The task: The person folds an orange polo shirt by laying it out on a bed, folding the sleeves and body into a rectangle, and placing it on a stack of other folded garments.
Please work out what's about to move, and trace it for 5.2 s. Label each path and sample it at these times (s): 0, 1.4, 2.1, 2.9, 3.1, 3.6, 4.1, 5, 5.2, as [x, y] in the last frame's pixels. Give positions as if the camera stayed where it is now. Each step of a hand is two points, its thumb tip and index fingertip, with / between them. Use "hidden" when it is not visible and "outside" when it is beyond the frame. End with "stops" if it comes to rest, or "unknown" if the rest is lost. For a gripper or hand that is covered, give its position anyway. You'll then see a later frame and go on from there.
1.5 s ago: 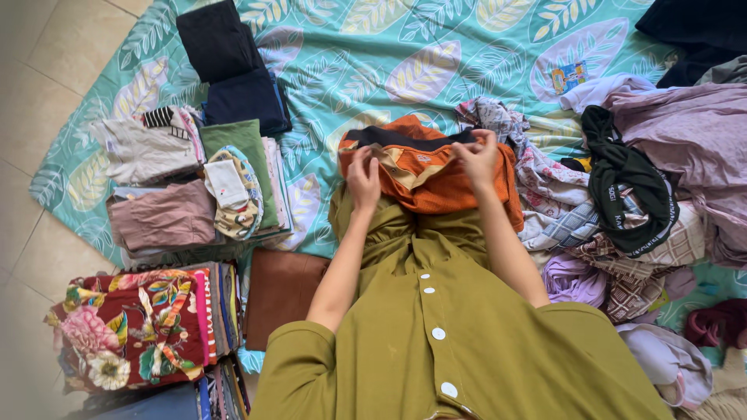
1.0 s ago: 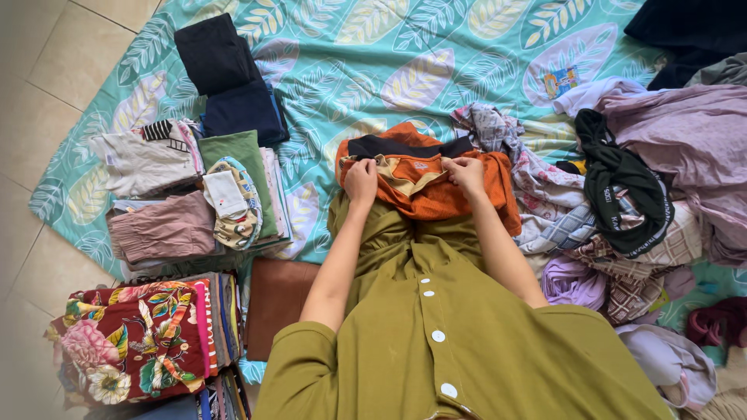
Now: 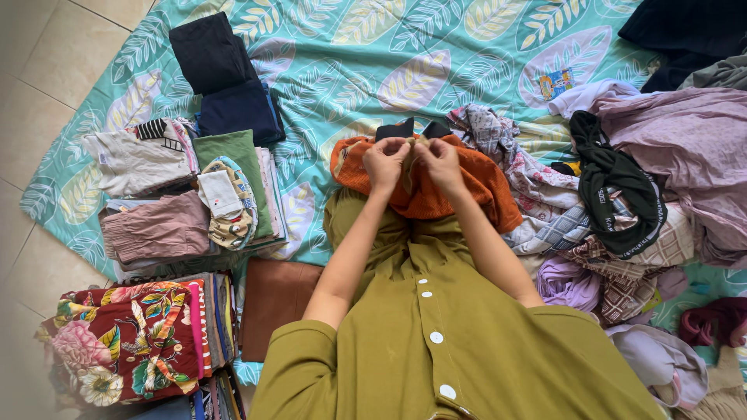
left hand: [406, 142]/[404, 141] [418, 141]/[415, 139] [414, 141]/[407, 137] [411, 153]/[414, 151] [412, 155]/[415, 149] [412, 154]/[415, 147] [421, 159]/[414, 152] [419, 166]/[415, 159] [415, 169]/[414, 163]
right hand: [418, 145]/[417, 148] [423, 143]/[422, 141] [422, 145]/[421, 143] [437, 136]/[440, 133] [426, 156]/[433, 155] [426, 162]/[426, 162] [427, 163]/[431, 164] [428, 167]/[429, 167] [424, 174]/[426, 174]

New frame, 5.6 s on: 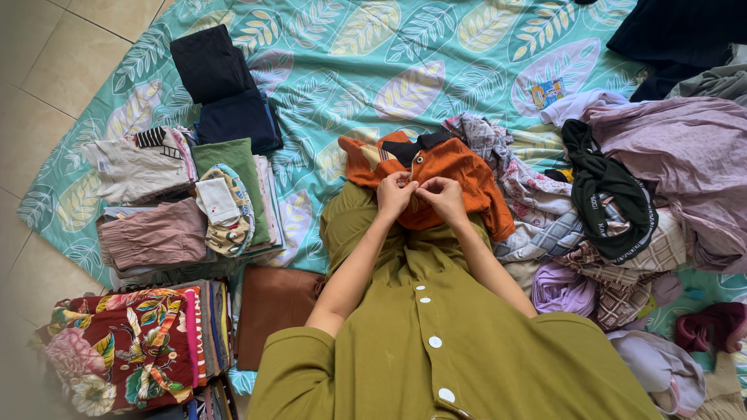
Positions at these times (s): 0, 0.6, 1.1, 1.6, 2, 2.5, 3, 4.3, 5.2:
left hand: [417, 181]/[408, 174] [415, 182]/[415, 174] [418, 203]/[419, 180] [429, 216]/[431, 206] [414, 144]/[393, 154] [393, 170]/[400, 161] [386, 163]/[380, 165] [393, 178]/[383, 177] [411, 180]/[410, 172]
right hand: [418, 190]/[421, 190] [419, 187]/[420, 188] [425, 203]/[426, 210] [438, 164]/[451, 156] [445, 168]/[446, 162] [467, 193]/[475, 183] [448, 147]/[447, 142] [451, 146]/[449, 137] [462, 167]/[453, 138]

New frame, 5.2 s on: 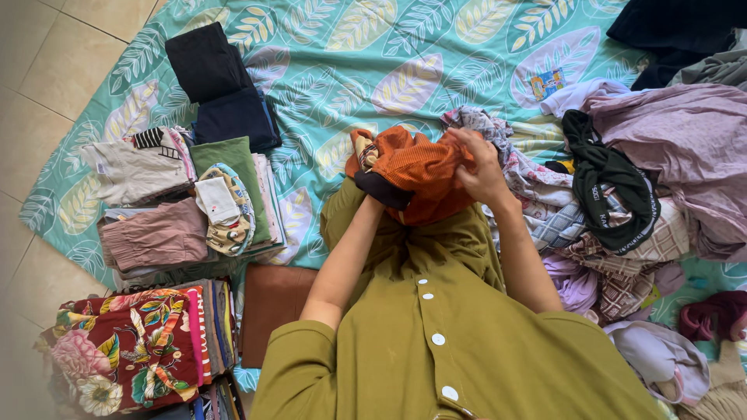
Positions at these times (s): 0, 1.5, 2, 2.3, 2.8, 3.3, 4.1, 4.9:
orange polo shirt: [420, 173] [423, 170] [403, 167] [424, 174] [427, 182] [413, 172] [408, 172] [422, 175]
left hand: [410, 178]/[409, 169] [408, 175]/[407, 162] [433, 196]/[437, 180] [385, 168]/[390, 150] [386, 153]/[391, 145] [378, 209]/[374, 195] [364, 198]/[365, 195] [364, 170]/[362, 166]
right hand: [461, 165]/[452, 136] [496, 139]/[499, 126] [454, 165]/[443, 159] [490, 154]/[485, 158] [483, 155]/[477, 155] [483, 176]/[469, 167] [478, 173]/[476, 172] [482, 147]/[478, 137]

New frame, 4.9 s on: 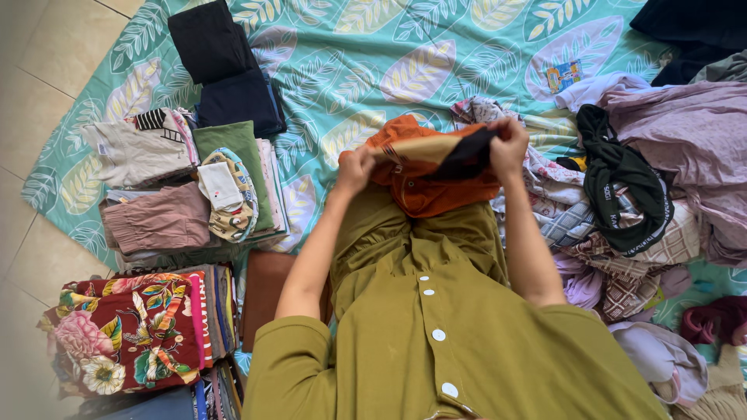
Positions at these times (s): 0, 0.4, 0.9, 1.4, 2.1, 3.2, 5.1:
orange polo shirt: [432, 166] [426, 128] [441, 114] [424, 151] [417, 166] [411, 159] [407, 3]
left hand: [372, 158]/[369, 154] [301, 87]/[301, 102] [299, 113]/[294, 108] [314, 149]/[322, 154] [364, 189]/[356, 179] [328, 142]/[325, 144] outside
right hand: [495, 139]/[492, 128] [547, 61]/[547, 56] [600, 16]/[592, 11] [521, 101]/[516, 102] [462, 152]/[466, 147] [480, 112]/[483, 115] outside

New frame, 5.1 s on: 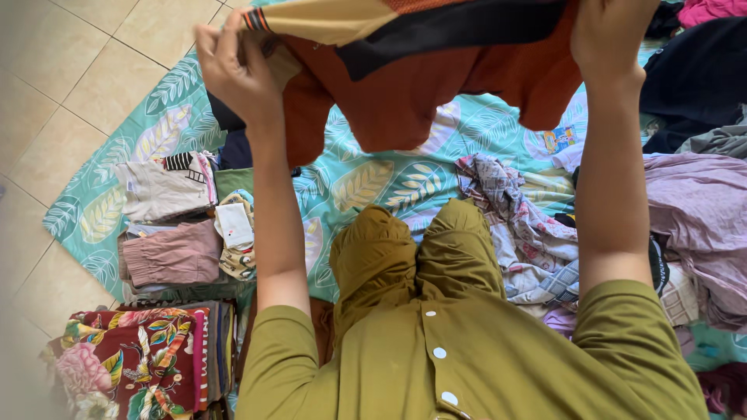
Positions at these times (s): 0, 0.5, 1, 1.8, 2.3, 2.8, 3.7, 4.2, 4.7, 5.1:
orange polo shirt: [414, 64] [534, 75] [662, 87] [461, 169] [437, 166] [435, 170] [432, 177] [413, 157] [405, 81] [426, 151]

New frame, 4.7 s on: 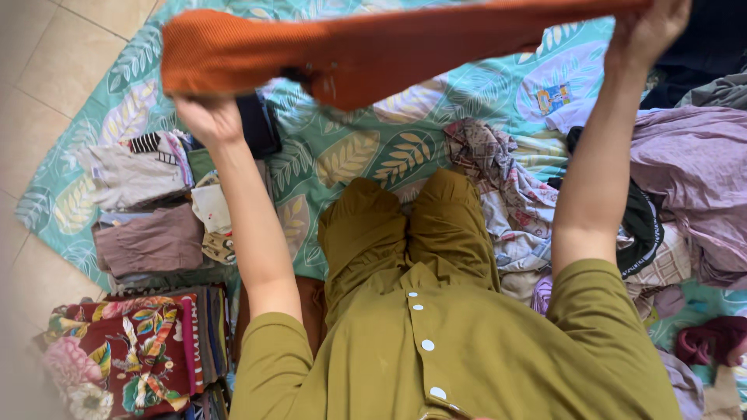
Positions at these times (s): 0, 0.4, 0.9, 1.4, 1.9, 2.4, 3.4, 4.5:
orange polo shirt: [385, 49] [414, 124] [414, 132] [415, 132] [417, 133] [406, 61] outside [427, 74]
left hand: [169, 77]/[174, 53] [289, 217]/[290, 210] [282, 222]/[280, 218] [294, 247]/[291, 218] [316, 201]/[318, 197] [235, 59]/[248, 39] [243, 37]/[247, 34] [319, 159]/[323, 159]
right hand: outside [557, 142]/[563, 160] [536, 167]/[540, 170] [550, 170]/[546, 172] [534, 175]/[527, 179] outside [660, 4]/outside [557, 137]/[555, 139]

